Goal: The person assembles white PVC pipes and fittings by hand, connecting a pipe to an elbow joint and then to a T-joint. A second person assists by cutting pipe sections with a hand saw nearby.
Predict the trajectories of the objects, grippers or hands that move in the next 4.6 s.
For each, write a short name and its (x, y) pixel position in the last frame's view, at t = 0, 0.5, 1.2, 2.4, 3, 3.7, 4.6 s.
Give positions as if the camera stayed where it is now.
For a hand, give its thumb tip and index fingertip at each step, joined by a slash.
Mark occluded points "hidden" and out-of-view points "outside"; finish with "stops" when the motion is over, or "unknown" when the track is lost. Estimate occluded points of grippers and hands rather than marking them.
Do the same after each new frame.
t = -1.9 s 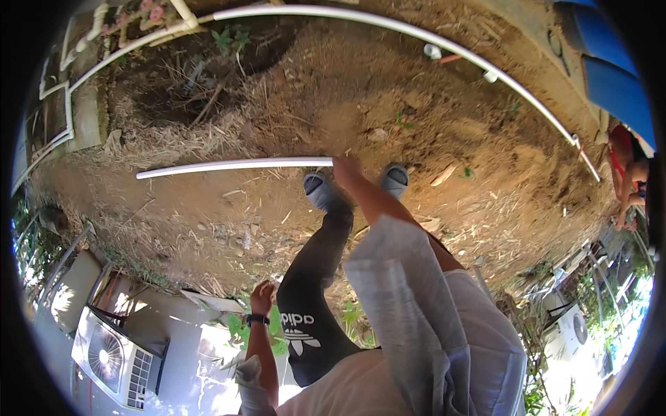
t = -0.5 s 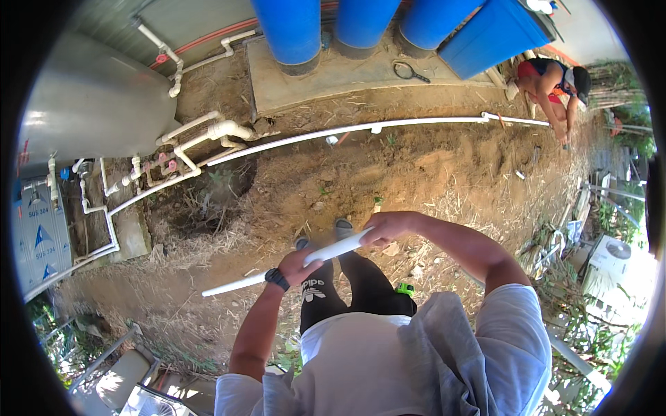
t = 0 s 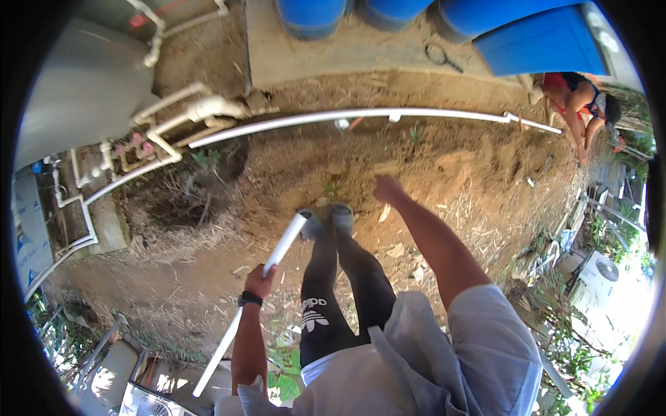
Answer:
white PVC pipe section: (253, 300) (262, 263) (260, 262) (464, 287) (492, 272) (517, 236) (554, 243)
white PVC elbow fitting: (341, 124) (341, 120) (340, 141) (555, 331) (540, 303) (566, 260) (577, 258)
left hand: (276, 267)/(267, 273) (264, 268)/(267, 277) (261, 264)/(265, 274) (467, 301)/(434, 298) (496, 282)/(472, 275) (521, 243)/(500, 245) (559, 254)/(547, 246)
right hand: (375, 191)/(376, 178) (351, 126)/(342, 121) (346, 140)/(347, 141) (545, 330)/(554, 323) (528, 306)/(538, 299) (563, 263)/(561, 255) (570, 259)/(574, 253)

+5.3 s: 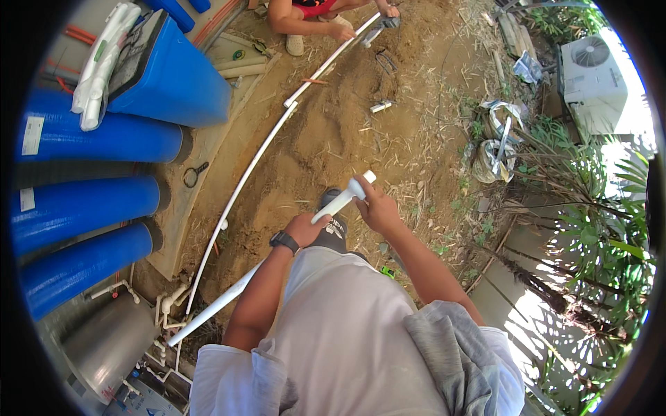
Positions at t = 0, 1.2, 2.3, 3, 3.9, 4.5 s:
white PVC pipe section: (283, 248) (311, 184) (200, 172) (220, 138) (235, 123) (244, 123)
white PVC elbow fitting: (361, 185) (391, 71) (298, 85) (280, 70) (294, 80) (297, 79)
left hand: (329, 217)/(321, 225) (368, 124)/(353, 145) (225, 124)/(224, 150) (265, 100)/(257, 119) (281, 102)/(270, 106) (285, 104)/(276, 110)
right hand: (354, 201)/(358, 175) (393, 79)/(390, 59) (301, 79)/(299, 84) (276, 74)/(284, 66) (289, 83)/(296, 74) (292, 83)/(302, 76)

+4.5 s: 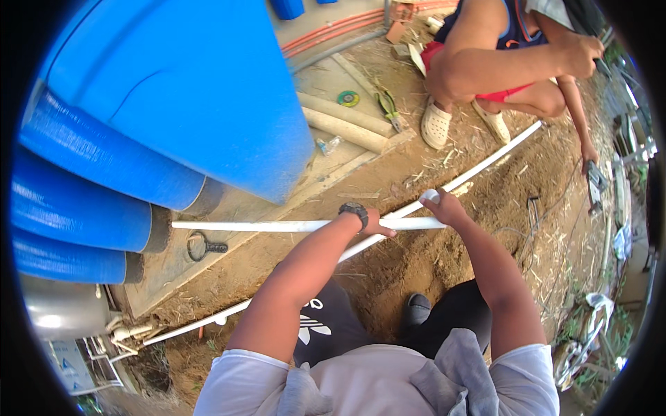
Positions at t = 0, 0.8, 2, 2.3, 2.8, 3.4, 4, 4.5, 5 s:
white PVC pipe section: (310, 226) (325, 222) (327, 220) (324, 216) stops
white PVC elbow fitting: (429, 197) (422, 204) (453, 220) (450, 204) (457, 206) (423, 194) (424, 187) stops
left hand: (394, 236)/(371, 229) (387, 234)/(392, 221) (390, 223)/(390, 219) (390, 221)/(387, 212) (396, 224)/(387, 213) (414, 211)/(395, 222) (413, 202)/(401, 207) (414, 196)/(420, 186) (420, 201)/(427, 185)
right hand: (421, 201)/(437, 194) (416, 205)/(421, 212) (454, 214)/(450, 213) (453, 199)/(445, 196) (453, 187)/(444, 200) (428, 186)/(423, 186) (435, 175)/(422, 181) (440, 176)/(422, 182) (444, 170)/(428, 181)

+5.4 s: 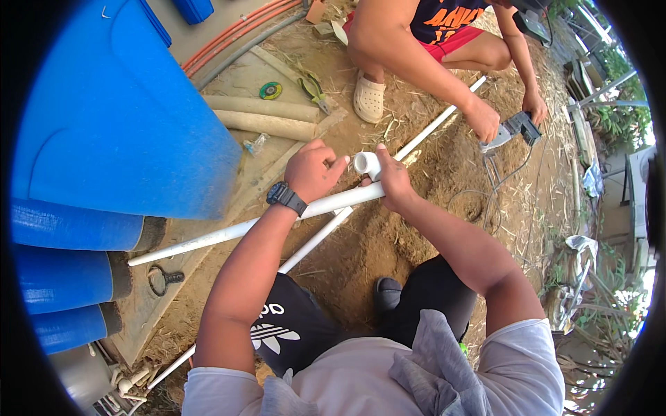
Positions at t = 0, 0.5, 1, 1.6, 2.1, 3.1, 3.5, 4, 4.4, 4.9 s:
white PVC pipe section: (256, 226) (258, 226) (260, 223) (264, 220) (264, 217) (261, 218) (263, 216) (259, 218) (260, 219) (266, 215)
white PVC elbow fitting: (367, 164) (366, 168) (373, 163) (368, 162) (364, 159) (351, 145) (366, 151) (359, 147) (356, 150) (331, 143)
left hand: (347, 168)/(339, 158) (355, 163)/(349, 152) (358, 152)/(355, 153) (370, 168)/(364, 151) (367, 168)/(366, 145) (342, 138)/(343, 135) (359, 156)/(367, 136) (362, 153)/(358, 132) (360, 143)/(358, 143) (322, 138)/(328, 132)
right hand: (380, 146)/(367, 161) (377, 150)/(365, 165) (385, 145)/(371, 160) (375, 146)/(368, 155) (375, 144)/(370, 149) (370, 152)/(371, 142) (368, 152)/(364, 143) (368, 154)/(358, 150) (365, 156)/(356, 156) (366, 146)/(363, 153)

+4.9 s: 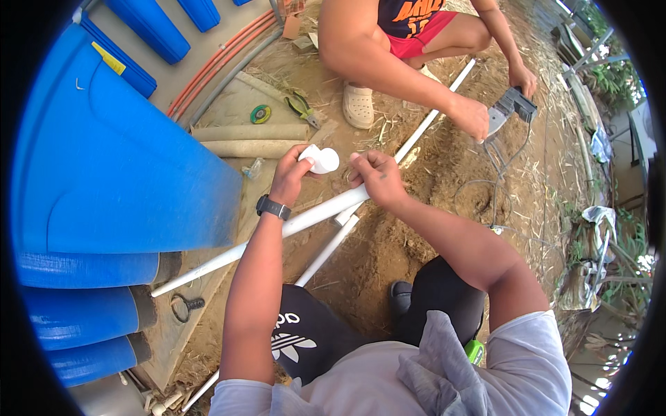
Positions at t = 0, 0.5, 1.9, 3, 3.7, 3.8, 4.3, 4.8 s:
white PVC elbow fitting: (319, 159) (334, 152) (326, 159) (346, 166) (366, 160) (365, 156) (305, 170) (334, 299)
left hand: (309, 156)/(316, 149) (335, 159)/(328, 143) (323, 174)/(315, 149) (342, 178)/(337, 153) (361, 172)/(354, 150) (361, 171)/(354, 145) (298, 189)/(313, 154) (317, 320)/(356, 282)
right hand: (352, 158)/(352, 164) (347, 170)/(347, 152) (345, 161)/(346, 157) (358, 164)/(352, 161) (376, 155)/(369, 150) (377, 154)/(369, 148) (369, 144)/(372, 161) (367, 150)/(372, 167)

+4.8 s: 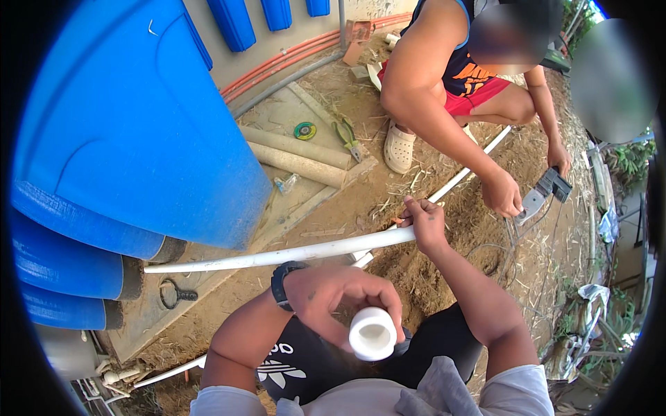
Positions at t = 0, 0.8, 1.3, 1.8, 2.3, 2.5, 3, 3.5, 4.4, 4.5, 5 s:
white PVC pipe section: (291, 254) (275, 257) (284, 256) (292, 253) (297, 254) (288, 258) (292, 258) (264, 260) (281, 255) (284, 255) (296, 250)
white PVC elbow fitting: (373, 334) (363, 226) (360, 201) (382, 193) (376, 172) (379, 200) (393, 255) (406, 248) (419, 238) (426, 231) (457, 200)
left hand: (351, 351)/(397, 322) (354, 243)/(374, 217) (349, 195)/(370, 196) (391, 205)/(379, 190) (385, 184)/(371, 167) (380, 213)/(377, 195) (391, 268)/(389, 249) (402, 262)/(398, 244) (392, 241)/(390, 233) (386, 247)/(384, 232) (390, 238)/(373, 235)
right hand: (407, 197)/(408, 213) (406, 196)/(406, 208) (401, 197)/(402, 203) (403, 190)/(406, 180) (418, 182)/(400, 196) (404, 193)/(399, 203) (409, 195)/(406, 210) (414, 229)/(410, 215) (410, 229)/(422, 226) (425, 209)/(428, 216) (454, 189)/(457, 185)

